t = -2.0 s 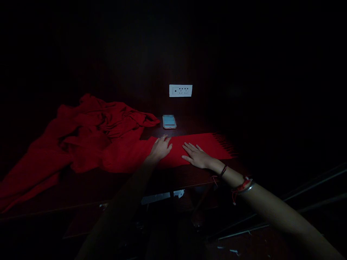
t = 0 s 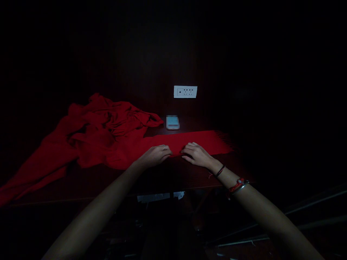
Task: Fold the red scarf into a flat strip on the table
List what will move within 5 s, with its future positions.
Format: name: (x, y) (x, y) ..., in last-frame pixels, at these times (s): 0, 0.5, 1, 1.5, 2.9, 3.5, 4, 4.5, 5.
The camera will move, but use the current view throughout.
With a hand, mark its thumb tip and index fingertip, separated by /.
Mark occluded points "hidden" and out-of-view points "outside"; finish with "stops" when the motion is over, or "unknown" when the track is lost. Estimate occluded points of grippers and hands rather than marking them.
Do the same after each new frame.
red fringed scarf: (177, 144) (177, 144) (177, 142) (177, 143) (176, 144) (175, 143) (174, 147) (176, 147) (172, 148)
left hand: (170, 156)/(171, 156) (170, 160)/(172, 158) (164, 153)/(165, 153) (158, 150)/(163, 152) (166, 158)/(167, 158) (157, 152)/(163, 151) (155, 152)/(158, 148) (164, 147)/(163, 139) (160, 147)/(158, 140)
right hand: (183, 156)/(182, 154) (184, 156)/(183, 157) (191, 147)/(188, 147) (185, 151)/(184, 152) (182, 153)/(184, 154) (185, 152)/(182, 152) (187, 154)/(183, 147) (197, 150)/(194, 144) (177, 144)/(178, 137)

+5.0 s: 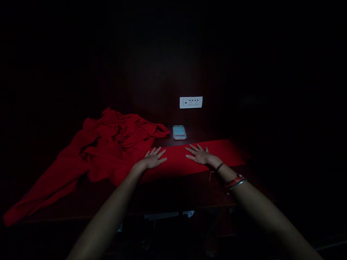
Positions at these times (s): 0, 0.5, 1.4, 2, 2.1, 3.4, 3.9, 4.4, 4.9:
red fringed scarf: (179, 160) (180, 160) (177, 160) (177, 159) (177, 158) (176, 155) (177, 152) (177, 157) (178, 161)
left hand: (167, 159)/(164, 151) (162, 148)/(165, 148) (159, 149)/(161, 149) (158, 147)/(161, 146) (157, 147)/(161, 146) (152, 167)/(155, 167) (157, 166)/(157, 168) (153, 175)/(154, 178) (154, 174)/(157, 177)
right hand: (184, 156)/(185, 148) (184, 147)/(182, 144) (179, 146)/(178, 147) (181, 143)/(179, 144) (181, 143)/(179, 144) (179, 171)/(175, 164) (176, 164)/(174, 165) (185, 166)/(180, 168) (195, 173)/(186, 168)

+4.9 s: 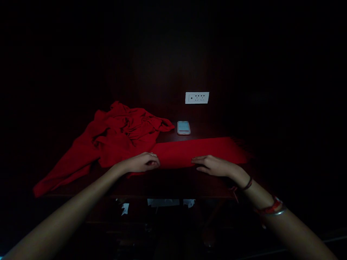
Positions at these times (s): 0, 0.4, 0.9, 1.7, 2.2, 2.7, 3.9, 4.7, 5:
left hand: (158, 165)/(160, 168) (171, 157)/(170, 148) (177, 135)/(175, 127) (177, 137)/(176, 129) stops
right hand: (197, 166)/(189, 161) (193, 158)/(192, 149) (196, 128)/(193, 128) (189, 123)/(186, 126) (189, 122)/(186, 126) (188, 123)/(185, 126) (188, 124)/(186, 127) (188, 124)/(186, 127) (187, 121)/(183, 124)

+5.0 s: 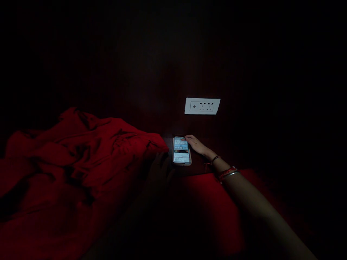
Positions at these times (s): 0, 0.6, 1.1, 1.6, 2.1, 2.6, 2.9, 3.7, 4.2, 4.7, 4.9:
red fringed scarf: (192, 211) (192, 211) (192, 211) (192, 211) (192, 211) (192, 211) (192, 211) (192, 211) (192, 211) (185, 214) (185, 212)
left hand: (172, 169)/(170, 158) (172, 168)/(169, 157) (173, 168)/(170, 158) (172, 166)/(169, 157) (176, 181)/(177, 170) (170, 203)/(171, 185) (170, 204)/(171, 186) (167, 214)/(170, 193) (167, 227)/(170, 203) (155, 240)/(165, 227) (156, 236)/(163, 227)
right hand: (187, 139)/(181, 141) (182, 139)/(178, 141) (188, 154)/(183, 151) (188, 161)/(184, 162) (191, 174)/(189, 161) (198, 190)/(198, 173) (187, 206)/(185, 182) (208, 211)/(206, 187) (210, 227)/(205, 199) (188, 258)/(182, 239) (184, 247)/(179, 235)

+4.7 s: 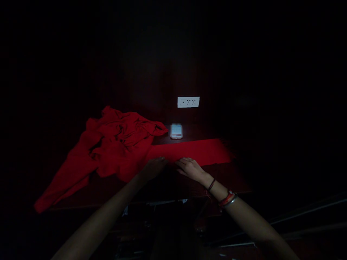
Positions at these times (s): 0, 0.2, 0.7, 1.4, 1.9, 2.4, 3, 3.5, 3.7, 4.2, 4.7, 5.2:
left hand: (163, 165)/(168, 163) (164, 164)/(167, 163) (167, 165)/(167, 165) (166, 166)/(166, 166) (179, 158)/(178, 153) (172, 163)/(172, 154) (172, 159)/(173, 151) (180, 168)/(182, 159) (174, 165)/(181, 160) (174, 165)/(178, 161) (168, 161)/(178, 155) (177, 161)/(178, 161)
right hand: (179, 169)/(176, 165) (177, 166)/(175, 164) (178, 164)/(178, 165) (193, 164)/(190, 162) (195, 161)/(195, 152) (206, 158)/(208, 150) (188, 157)/(190, 148) (193, 158)/(193, 152) (191, 161)/(190, 156) (186, 166)/(185, 162) (189, 161)/(186, 157) (188, 160)/(187, 159)

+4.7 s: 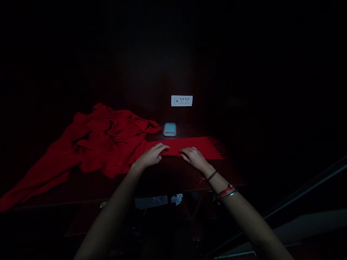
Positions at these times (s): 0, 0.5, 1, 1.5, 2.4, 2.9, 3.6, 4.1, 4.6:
red fringed scarf: (175, 147) (174, 147) (174, 148) (173, 148) (174, 148) (173, 153) (171, 153) stops
left hand: (160, 157)/(170, 150) (169, 157)/(171, 157) (172, 159)/(171, 159) (168, 157)/(169, 158) (162, 151)/(164, 151) (187, 159)/(186, 145) (187, 150)/(190, 149) (191, 152)/(193, 153) (192, 156)/(192, 157)
right hand: (181, 156)/(179, 153) (181, 155)/(180, 155) (179, 157)/(179, 157) (199, 153)/(198, 153) (214, 138)/(211, 134) (200, 142)/(203, 137) (204, 154)/(203, 152) (206, 158)/(206, 156) (208, 162)/(205, 153)

